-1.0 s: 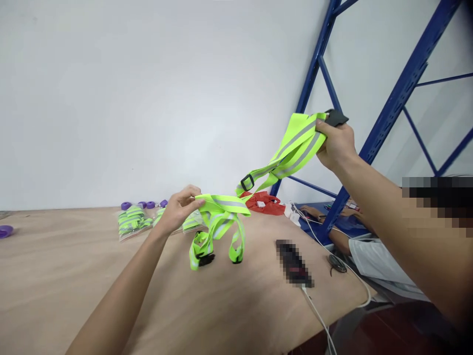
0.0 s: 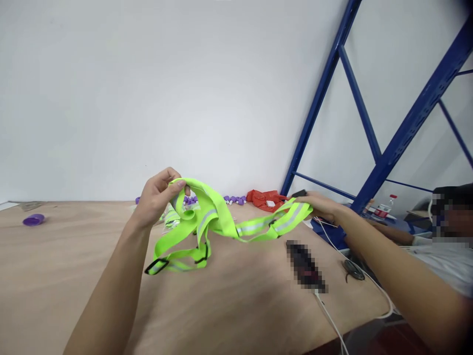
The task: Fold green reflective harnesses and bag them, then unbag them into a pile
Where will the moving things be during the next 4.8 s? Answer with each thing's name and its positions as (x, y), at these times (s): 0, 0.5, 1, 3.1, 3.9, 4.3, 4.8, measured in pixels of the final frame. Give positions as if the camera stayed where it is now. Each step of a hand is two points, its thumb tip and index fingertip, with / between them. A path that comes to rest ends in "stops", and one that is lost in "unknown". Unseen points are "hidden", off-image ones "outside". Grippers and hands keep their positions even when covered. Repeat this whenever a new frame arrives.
green reflective harness: (218, 219) (207, 240) (201, 225) (218, 241) (207, 238) (227, 239) (247, 241)
left hand: (188, 181)/(180, 186) (203, 187)/(199, 195) (187, 172)/(183, 181) (190, 193)/(182, 202) (209, 189)/(202, 191) (213, 197)/(210, 199) (255, 248)/(236, 248)
right hand: (292, 202)/(290, 202) (238, 214)/(240, 214) (216, 223)/(209, 220) (271, 257)/(262, 252) (209, 226)/(204, 209) (233, 200)/(236, 202) (257, 198)/(257, 201)

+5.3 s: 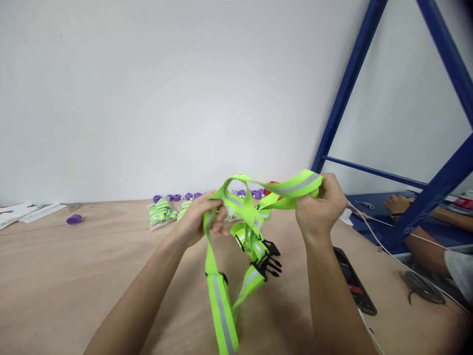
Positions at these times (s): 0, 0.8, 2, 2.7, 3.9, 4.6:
green reflective harness: (250, 227) (234, 228) (210, 254) (228, 219) (206, 211) (215, 247)
left hand: (224, 201)/(223, 204) (184, 172)/(190, 202) (164, 165)/(203, 180) (200, 208)/(203, 230) (162, 181)/(156, 190) (182, 178)/(193, 187)
right hand: (302, 183)/(305, 188) (279, 191)/(274, 191) (215, 244)/(204, 241) (279, 183)/(287, 186) (294, 175)/(289, 168) (245, 213)/(249, 216)

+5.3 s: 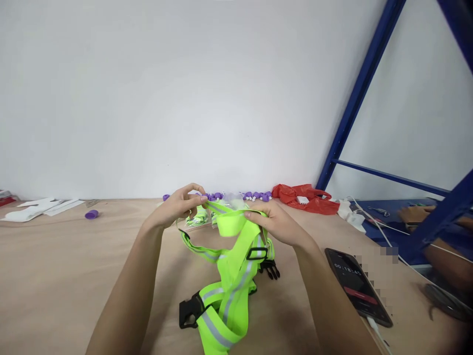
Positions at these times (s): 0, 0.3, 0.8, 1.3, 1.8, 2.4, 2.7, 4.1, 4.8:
green reflective harness: (235, 261) (234, 263) (251, 253) (250, 229) (230, 220) (224, 210) (225, 210) (224, 245) (224, 244)
left hand: (211, 197)/(207, 197) (218, 192)/(210, 212) (262, 249)/(236, 249) (212, 194)/(207, 203) (140, 169)/(142, 172) (116, 168)/(125, 167) (129, 165)/(136, 171) (230, 208)/(232, 211) (225, 204)/(216, 199)
right hand: (242, 215)/(245, 227) (250, 199)/(252, 210) (282, 178)/(267, 185) (307, 173)/(296, 174) (263, 223)/(267, 221) (281, 189)/(274, 189) (283, 184)/(280, 196) (236, 225)/(241, 188) (262, 193)/(260, 187)

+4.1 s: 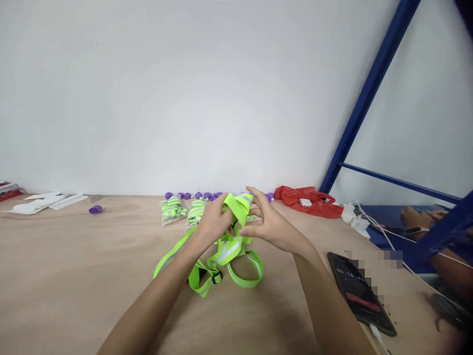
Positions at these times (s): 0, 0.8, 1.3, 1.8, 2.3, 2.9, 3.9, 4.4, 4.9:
green reflective harness: (225, 245) (226, 244) (224, 256) (217, 256) (217, 253) (228, 252) (240, 236) (224, 231) (162, 266)
left hand: (233, 208)/(235, 211) (228, 203)/(220, 198) (206, 182)/(208, 188) unknown
right hand: (238, 225)/(244, 188) (266, 194)/(263, 188) (233, 234)/(234, 228) (223, 248)/(230, 228) (219, 239)/(222, 238) (252, 198)/(246, 205) (274, 212)/(270, 213) (265, 222)/(258, 210) (256, 256)/(265, 260)

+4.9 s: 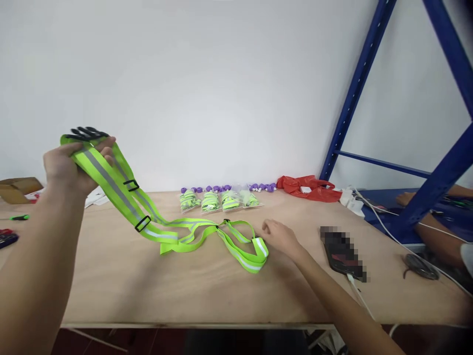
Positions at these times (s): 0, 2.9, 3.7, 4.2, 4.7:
green reflective harness: (188, 232) (211, 246) (219, 240) (234, 217) (246, 222)
left hand: (83, 139)/(95, 137) (128, 233)/(123, 236) (196, 245)/(201, 232) (129, 170)/(139, 162) (139, 142)/(147, 146)
right hand: (257, 228)/(264, 232) (292, 215)/(291, 213) (271, 249)/(258, 243) (322, 145)/(323, 151) (320, 125)/(318, 145)

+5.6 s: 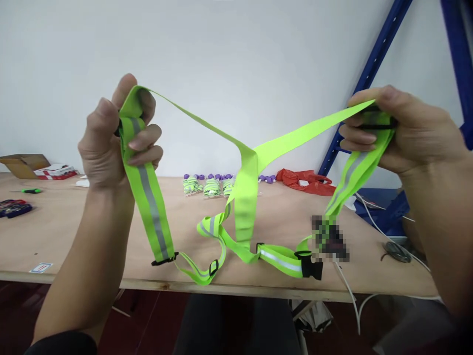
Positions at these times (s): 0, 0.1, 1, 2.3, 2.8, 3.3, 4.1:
green reflective harness: (245, 197) (242, 196) (232, 220) (210, 235) (212, 234) (219, 237) (238, 234)
left hand: (138, 88)/(150, 77) (148, 105)/(157, 100) (203, 256)/(208, 236) unknown
right hand: (362, 91)/(353, 106) (348, 102)/(341, 114) (266, 271)/(264, 242) (310, 251)/(326, 257) (314, 252)/(325, 251) (324, 230)/(317, 225) (269, 237)/(254, 227)

